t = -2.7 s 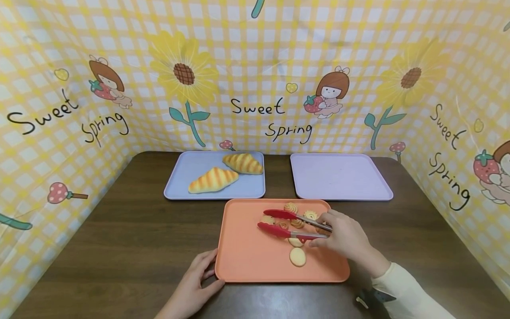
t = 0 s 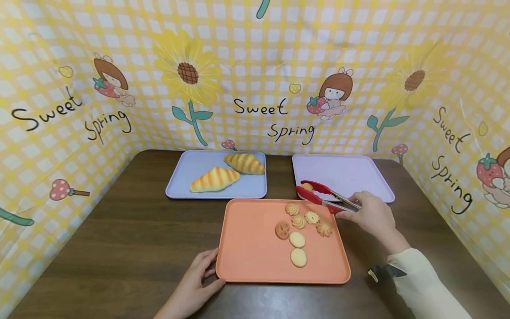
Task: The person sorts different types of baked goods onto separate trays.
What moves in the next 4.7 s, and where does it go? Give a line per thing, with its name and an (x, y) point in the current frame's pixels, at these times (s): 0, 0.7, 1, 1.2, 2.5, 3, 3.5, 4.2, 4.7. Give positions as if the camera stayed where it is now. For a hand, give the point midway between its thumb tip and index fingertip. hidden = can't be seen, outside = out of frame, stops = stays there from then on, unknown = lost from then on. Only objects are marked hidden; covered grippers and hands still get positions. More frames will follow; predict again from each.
red-tipped metal tongs: (328, 197) (331, 182) (330, 177) (330, 176) (324, 189) (319, 215) (318, 232) (313, 240) (315, 238)
small golden cookie: (307, 187) (316, 173) (316, 167) (316, 166) (313, 171) stops
right hand: (332, 207) (334, 194) (333, 189) (331, 187) (329, 200) (325, 222) (323, 236) (316, 245) (320, 246)

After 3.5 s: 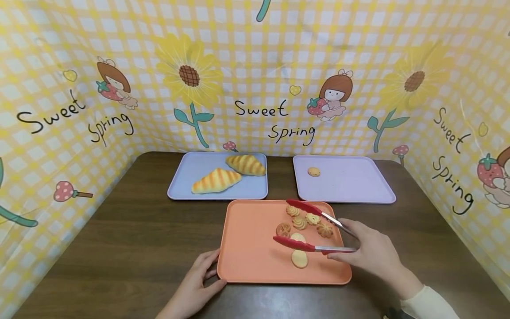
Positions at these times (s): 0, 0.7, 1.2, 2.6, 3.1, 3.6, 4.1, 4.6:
red-tipped metal tongs: (319, 232) (314, 241) (316, 239) (314, 237) (316, 226) (321, 214) (332, 205) (340, 195)
round brown cookie: (284, 230) (284, 230) (284, 230) (280, 228) (282, 217) (287, 203) (298, 192) (309, 184)
right hand: (324, 237) (317, 245) (321, 246) (318, 245) (321, 234) (325, 224) (334, 214) (340, 206)

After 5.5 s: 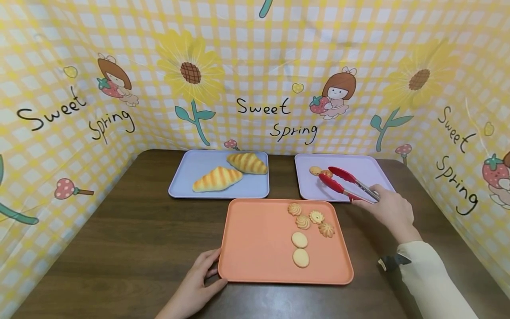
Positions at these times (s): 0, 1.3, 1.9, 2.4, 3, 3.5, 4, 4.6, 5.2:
red-tipped metal tongs: (351, 185) (352, 181) (355, 180) (344, 194) (330, 217) (326, 221) (320, 220) stops
right hand: (350, 197) (352, 190) (355, 190) (344, 204) (333, 226) (329, 230) (323, 229) (324, 229) (326, 225)

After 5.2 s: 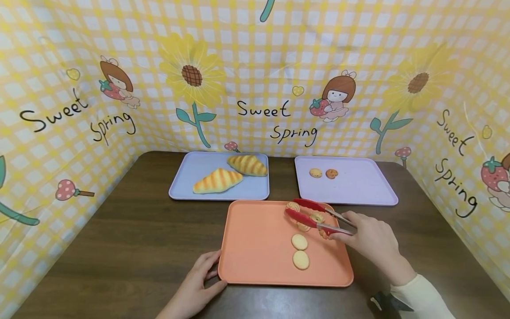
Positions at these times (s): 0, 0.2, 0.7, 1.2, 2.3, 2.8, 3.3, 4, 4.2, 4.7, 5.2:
red-tipped metal tongs: (322, 219) (325, 215) (334, 208) (346, 201) (364, 194) (367, 189) (368, 186) (369, 188) (369, 187) (371, 187) (363, 192)
golden swirl cookie: (293, 207) (296, 204) (305, 196) (317, 189) (341, 180) (346, 177) (349, 174) stops
right hand: (326, 227) (328, 224) (337, 219) (347, 213) (366, 207) (368, 202) (369, 196) (370, 197) (370, 197) (373, 198) (364, 205)

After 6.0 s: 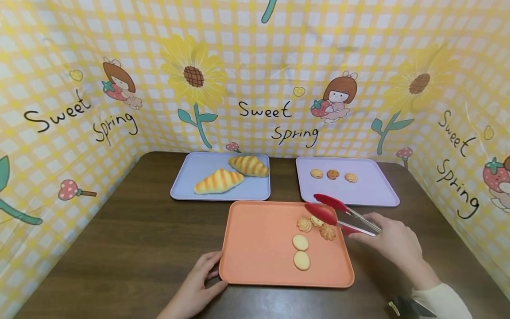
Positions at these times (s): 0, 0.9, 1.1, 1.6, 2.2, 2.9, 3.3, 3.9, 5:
red-tipped metal tongs: (343, 216) (332, 236) (332, 236) (330, 237) (330, 237) (338, 224) (345, 215) (352, 203) (376, 194)
golden swirl cookie: (304, 224) (304, 224) (304, 225) (303, 226) (302, 226) (311, 212) (318, 203) (329, 192) (357, 184)
right hand: (345, 225) (336, 243) (336, 245) (334, 247) (333, 246) (340, 235) (345, 225) (353, 216) (377, 207)

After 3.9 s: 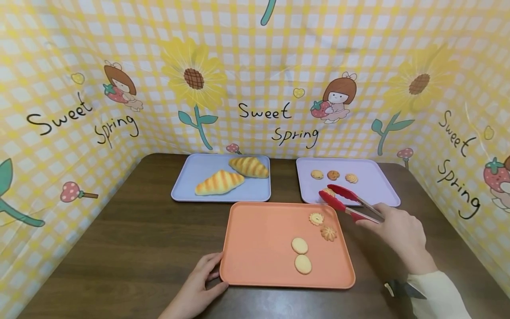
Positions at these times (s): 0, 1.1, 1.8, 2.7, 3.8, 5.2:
red-tipped metal tongs: (352, 204) (377, 195) (385, 193) (386, 195) (363, 200) (345, 231)
golden swirl cookie: (329, 192) (358, 184) (368, 183) stops
right hand: (353, 217) (377, 208) (385, 205) (387, 206) (365, 213) (348, 240)

